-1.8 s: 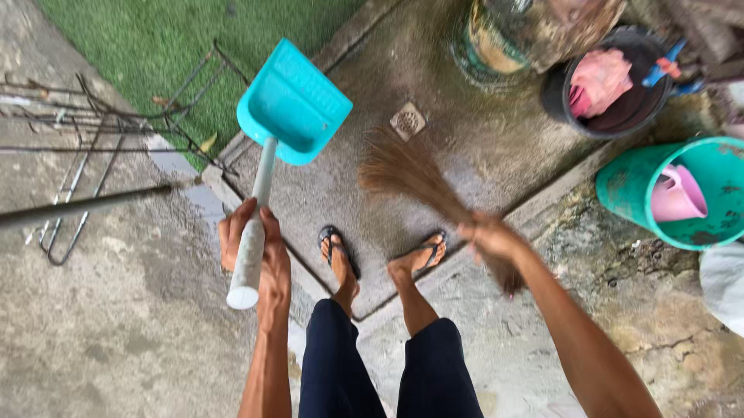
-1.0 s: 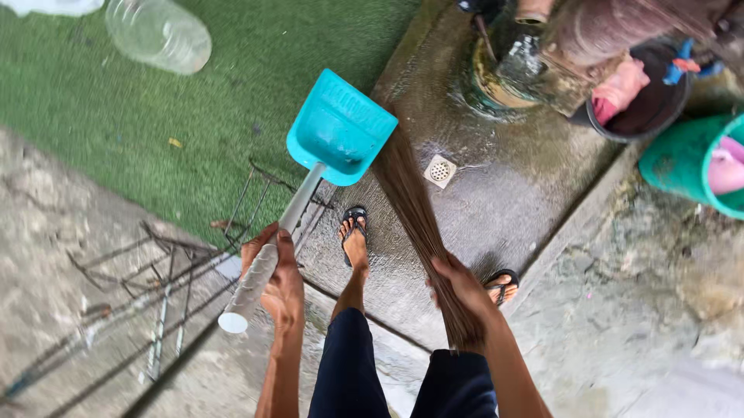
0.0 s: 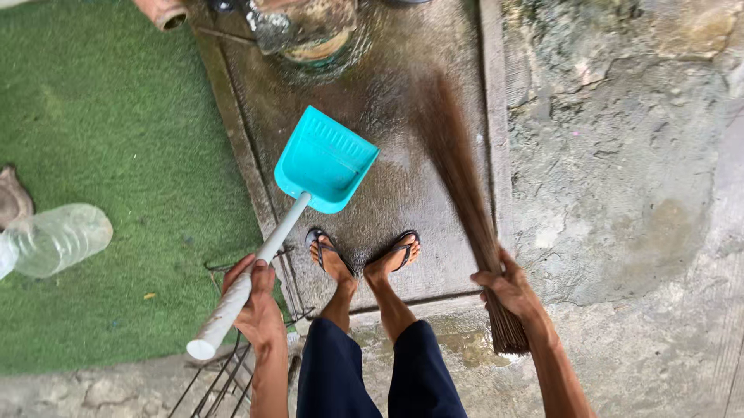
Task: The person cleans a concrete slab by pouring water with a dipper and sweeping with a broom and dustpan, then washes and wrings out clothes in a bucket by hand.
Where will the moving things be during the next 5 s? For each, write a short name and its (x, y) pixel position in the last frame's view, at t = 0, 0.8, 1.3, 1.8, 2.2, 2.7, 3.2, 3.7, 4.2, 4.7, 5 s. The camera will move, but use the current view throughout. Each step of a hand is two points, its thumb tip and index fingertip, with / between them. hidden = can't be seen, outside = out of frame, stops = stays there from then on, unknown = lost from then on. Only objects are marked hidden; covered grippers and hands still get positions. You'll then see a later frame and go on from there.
turquoise dustpan with white handle: (323, 165) (215, 172) (119, 184) (131, 199) (154, 192) (242, 169) (400, 237) (637, 113) outside outside outside
brown stick broom: (471, 215) (400, 140) (248, 128) (286, 219) (317, 256) (373, 239) (548, 372) outside outside outside outside
left hand: (261, 264)/(250, 258) (177, 271)/(171, 265) (97, 300)/(93, 294) (89, 304)/(88, 302) (93, 288)/(83, 284) (151, 267)/(143, 259) (280, 279)/(268, 270) (456, 198)/(440, 191) (616, 38)/(601, 31) (554, 27)/(544, 21) (528, 0)/outside
right hand: (468, 279)/(484, 241) (416, 205)/(420, 157) (290, 170)/(309, 166) (315, 270)/(328, 266) (337, 291)/(342, 288) (387, 277)/(386, 279) (527, 402)/(514, 376) outside outside outside outside

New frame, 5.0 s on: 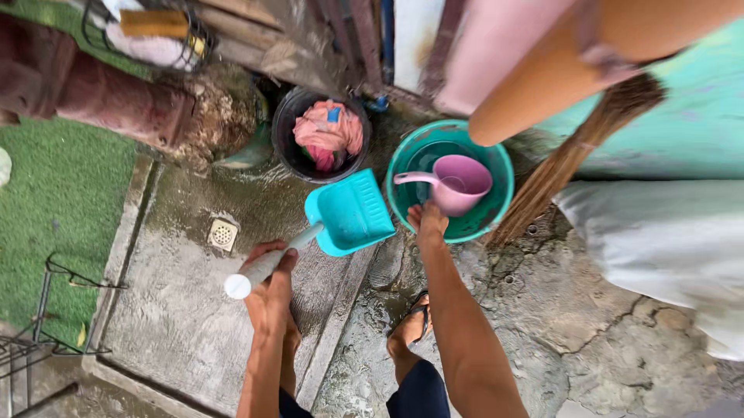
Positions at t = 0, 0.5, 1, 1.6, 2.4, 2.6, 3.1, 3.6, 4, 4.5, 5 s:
turquoise dustpan with white handle: (346, 215) (335, 218) (327, 228) (293, 270) (210, 304) (200, 321) (204, 347) (203, 332) (237, 222) stops
pink plastic dipper: (459, 185) (455, 173) (440, 187) (208, 323) (28, 310) (4, 312) outside (168, 304) (216, 280) (286, 221) (365, 199)
black bucket: (321, 135) (321, 135) (321, 135) (321, 135) (321, 135) (321, 135) (321, 135) (321, 135) (321, 135) (321, 135) (308, 123)
left hand: (289, 256)/(282, 249) (263, 249)/(255, 244) (240, 255)/(229, 253) (196, 306)/(192, 291) (77, 328)/(76, 322) (63, 329)/(62, 325) (39, 385)/(45, 383) (78, 385)/(81, 381) (162, 324)/(154, 318) (264, 243)/(266, 251) (327, 161)/(325, 172)
right hand: (431, 201)/(424, 202) (434, 192)/(439, 199) (457, 229)/(461, 231) (252, 387)/(264, 379) (56, 378)/(76, 354) (35, 375)/(55, 353) outside (167, 351)/(187, 343) (214, 293)/(224, 309) (274, 268)/(275, 260) (370, 246)/(367, 231)

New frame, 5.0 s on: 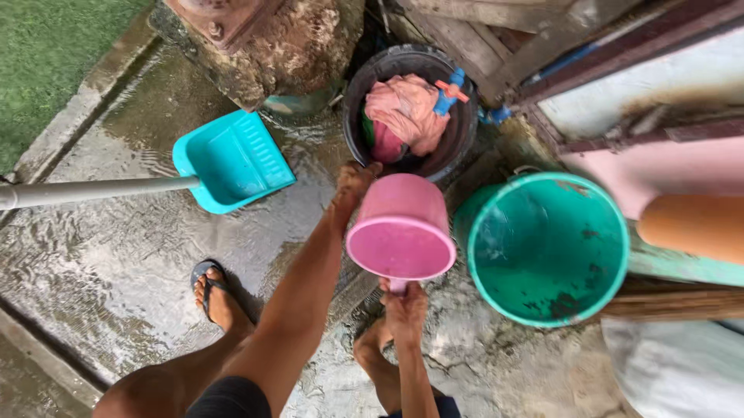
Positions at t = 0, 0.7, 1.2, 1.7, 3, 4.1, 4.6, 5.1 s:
pink plastic dipper: (401, 230) (251, 305) (65, 293) (165, 290) (312, 173) (312, 173) (312, 173) (373, 88)
black bucket: (410, 114) (154, 341) (41, 310) (40, 274) (40, 274) (148, 227) (347, 199) (462, 191)
left hand: (375, 159)/(363, 170) (245, 335)/(251, 342) (164, 329)/(175, 322) (219, 304)/(253, 313) (304, 186)/(313, 183) (102, 245)/(108, 258) (258, 200)/(278, 201) (344, 95)/(344, 93)
right hand: (386, 294)/(391, 273) (302, 363)/(291, 354) (136, 356)/(143, 339) (210, 332)/(214, 324) (318, 230)/(319, 220) (230, 214)/(238, 202) (412, 224)/(421, 226) (517, 227)/(506, 234)

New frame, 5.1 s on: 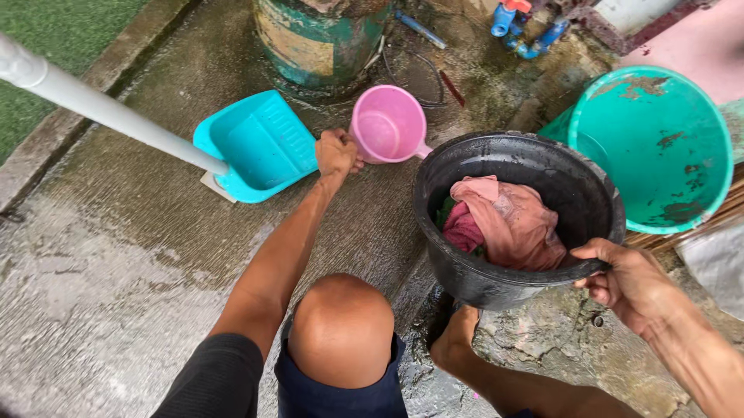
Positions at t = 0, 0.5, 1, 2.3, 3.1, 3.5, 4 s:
pink plastic dipper: (388, 124) (332, 187) (257, 278) (239, 336) stops
black bucket: (518, 217) (487, 212) (431, 175) (426, 199) (422, 219) stops
bundle of pink and green clothes: (502, 223) (502, 223) (502, 223) (449, 167) (447, 173) (412, 197) (437, 204)
left hand: (355, 136)/(351, 133) (310, 172)/(296, 157) (282, 211)/(281, 187) (383, 129)/(388, 139) (419, 213)/(400, 179) (397, 188)/(373, 165) (408, 197)/(398, 156)
right hand: (590, 246)/(577, 254) (557, 223)/(555, 228) (486, 198)/(488, 189) (441, 152)/(457, 129) (498, 177)/(504, 172) (460, 213)/(482, 180) (482, 238)/(541, 166)

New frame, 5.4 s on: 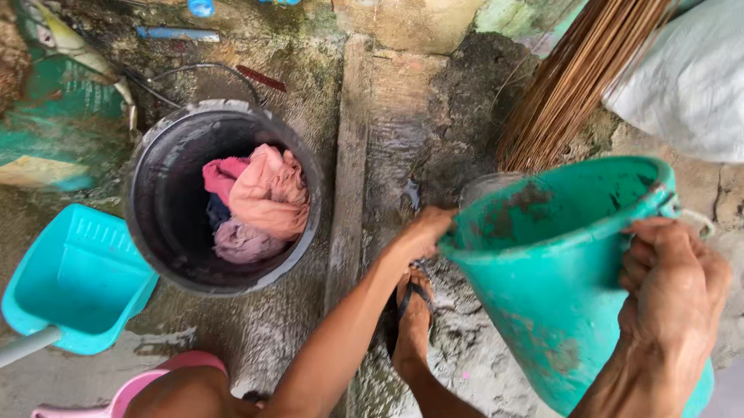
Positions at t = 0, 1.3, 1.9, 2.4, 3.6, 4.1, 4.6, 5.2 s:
black bucket: (224, 197) (224, 197) (224, 197) (224, 197) (239, 111) (182, 60) stops
green plastic bucket: (570, 279) (539, 258) (462, 92) (399, 174) (399, 174) (399, 174) (436, 121) (439, 140)
left hand: (450, 229)/(465, 219) (426, 187)/(431, 201) (361, 78)/(338, 20) (246, 106)/(233, 83) (194, 139)/(181, 126) (304, 75)/(286, 77) (342, 88)/(342, 107) (244, 67)/(256, 77)
right hand: (654, 226)/(637, 232) (636, 219)/(611, 224) (553, 170)/(557, 179) (363, 164)/(388, 121) (320, 58)/(327, 27) (423, 72)/(439, 30) (520, 86)/(550, 34) (249, 16)/outside

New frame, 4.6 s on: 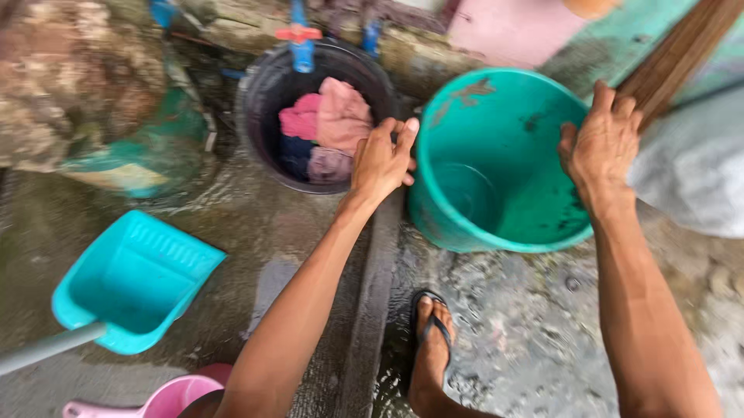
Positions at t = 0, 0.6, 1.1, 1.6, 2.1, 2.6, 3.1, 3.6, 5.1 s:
green plastic bucket: (506, 160) (522, 180) stops
orange-red faucet handle: (299, 34) (313, 38) (318, 38) (313, 47) (318, 47) (328, 20) (333, 25) (330, 13) (338, 35)
left hand: (414, 127)/(408, 141) (319, 103)/(326, 111) (364, 89)/(380, 95) (357, 84)/(371, 91) (344, 84)/(358, 84) (323, 69)/(347, 77) (327, 42)/(366, 39) (332, 80)/(344, 90) (340, 135)/(345, 140)
right hand: (570, 130)/(601, 88) (338, 65)/(305, 35) (351, 55)/(305, 39) (292, 49)/(311, 49) (295, 45)/(318, 46) (306, 15)/(339, 6) (314, 30)/(331, 16) outside/(328, 11) (353, 137)/(351, 132)

